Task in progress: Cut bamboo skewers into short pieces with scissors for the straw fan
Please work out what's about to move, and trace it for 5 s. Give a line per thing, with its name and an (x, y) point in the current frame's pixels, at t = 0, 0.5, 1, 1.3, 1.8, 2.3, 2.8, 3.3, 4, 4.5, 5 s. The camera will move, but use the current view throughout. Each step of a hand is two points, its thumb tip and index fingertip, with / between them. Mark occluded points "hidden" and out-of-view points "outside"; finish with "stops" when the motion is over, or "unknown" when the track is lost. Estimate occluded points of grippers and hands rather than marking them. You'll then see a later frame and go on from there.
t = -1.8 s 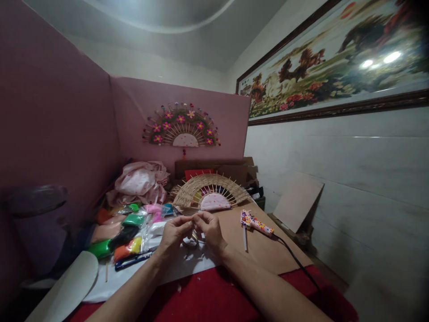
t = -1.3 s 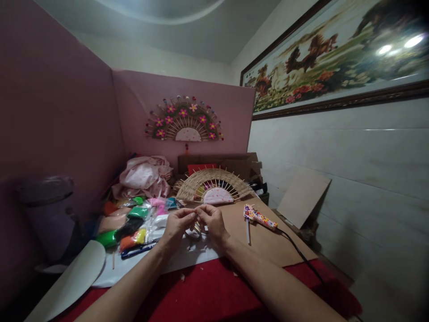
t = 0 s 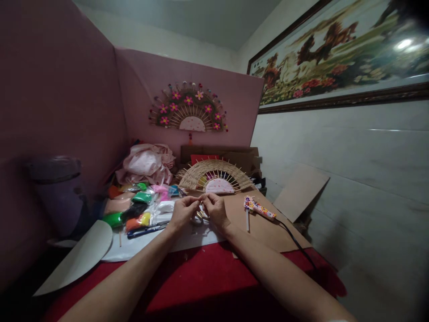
gold-handled scissors: (199, 214) (199, 214) (199, 214) (199, 214) (199, 214) (199, 214) (199, 214) (194, 201) (200, 192) (205, 175) (203, 174)
left hand: (204, 200)/(202, 203) (204, 201)/(202, 203) (203, 202)/(202, 204) (202, 202)/(202, 205) (202, 203)/(202, 205) (184, 195)/(185, 194) (192, 205)/(196, 206) (172, 203)/(176, 204) (158, 198)/(163, 198) (185, 207)/(185, 211) (185, 207)/(185, 208)
right hand: (202, 195)/(200, 202) (202, 196)/(201, 204) (202, 197)/(202, 205) (201, 197)/(201, 206) (201, 197)/(201, 205) (205, 193)/(207, 199) (198, 212)/(196, 211) (203, 215)/(200, 209) (212, 202)/(211, 197) (213, 190)/(207, 187) (213, 194)/(206, 189)

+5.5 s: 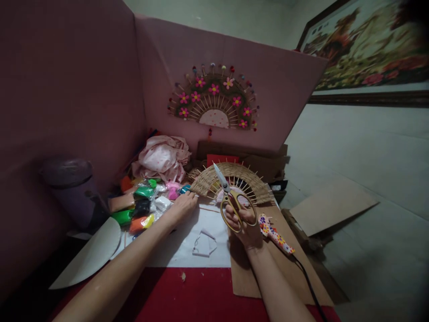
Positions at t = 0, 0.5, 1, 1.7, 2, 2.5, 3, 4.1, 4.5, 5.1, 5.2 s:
gold-handled scissors: (231, 198) (228, 200) (229, 200) (236, 197) (249, 196) (235, 202) (210, 223) (219, 237) stops
bundle of bamboo skewers: (207, 207) (206, 208) (205, 211) (203, 211) (200, 217) (203, 187) (102, 164) (208, 181) (205, 185) (217, 182) (235, 180)
left hand: (192, 204)/(195, 204) (192, 205)/(195, 203) (192, 205)/(194, 206) (194, 209)/(198, 210) (201, 220)/(203, 221) (202, 190)/(208, 192) (133, 159)/(136, 160) (210, 197)/(206, 201) (204, 205)/(204, 208) (198, 203)/(198, 206) (195, 201)/(195, 204)
right hand: (239, 213)/(232, 199) (236, 214)/(229, 201) (236, 213)/(231, 201) (240, 209)/(237, 196) (251, 207)/(251, 196) (229, 209)/(233, 193) (216, 229)/(213, 225) (211, 212)/(209, 222) (210, 212)/(208, 223) (217, 208)/(215, 218) (229, 203)/(225, 211)

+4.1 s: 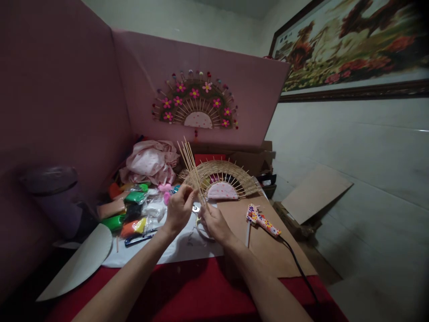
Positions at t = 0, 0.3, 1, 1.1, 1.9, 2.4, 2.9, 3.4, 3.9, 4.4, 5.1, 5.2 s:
bundle of bamboo skewers: (194, 177) (192, 181) (204, 178) (221, 174) (226, 178) (227, 179) (227, 179) (227, 178) (229, 177) (228, 177) (222, 178) (221, 178)
left hand: (197, 191)/(195, 196) (193, 200)/(193, 203) (187, 199)/(187, 202) (185, 198)/(185, 201) (196, 220)/(200, 222) (188, 213)/(189, 213) (192, 220)/(195, 221) (203, 264)/(210, 259) (175, 200)/(175, 202) (178, 196)/(178, 198) (170, 195)/(170, 197) (169, 194)/(170, 196)
right hand: (200, 205)/(200, 215) (199, 205)/(199, 217) (206, 201)/(205, 211) (216, 195)/(214, 204) (220, 195)/(218, 202) stops

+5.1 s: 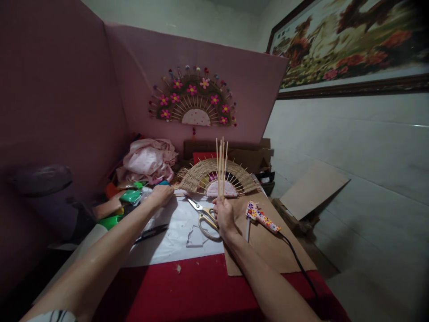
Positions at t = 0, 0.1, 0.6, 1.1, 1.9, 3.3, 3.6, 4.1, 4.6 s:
bundle of bamboo skewers: (220, 176) (220, 176) (220, 177) (220, 177) (197, 187) (210, 183) stops
left hand: (169, 194)/(169, 196) (168, 193)/(168, 195) (162, 195)/(163, 199) (159, 198)/(161, 202) (194, 192)/(195, 191) (170, 192)/(171, 193) (169, 190)/(169, 192) (162, 189)/(162, 192) (158, 191)/(158, 195)

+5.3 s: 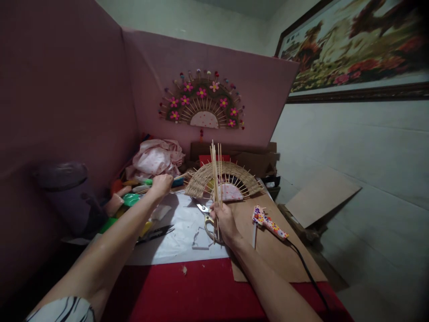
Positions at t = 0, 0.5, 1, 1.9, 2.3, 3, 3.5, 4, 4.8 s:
bundle of bamboo skewers: (217, 188) (222, 187) (210, 193) (195, 199) (207, 194) (193, 190) (185, 181) (187, 187) (214, 210)
left hand: (169, 181)/(170, 182) (174, 169)/(176, 167) (205, 200)/(204, 200) (197, 213)/(197, 215) (190, 200)/(187, 189) (201, 207)/(200, 211) (194, 202)/(194, 209) (196, 207)/(197, 216) (205, 217)/(201, 234)
right hand: (215, 201)/(211, 208) (217, 200)/(215, 206) (211, 203)/(209, 211) (196, 224)/(196, 223) (200, 215)/(201, 221) (220, 201)/(210, 206) (207, 211)/(202, 213) (201, 219)/(194, 208) (208, 206)/(202, 220)

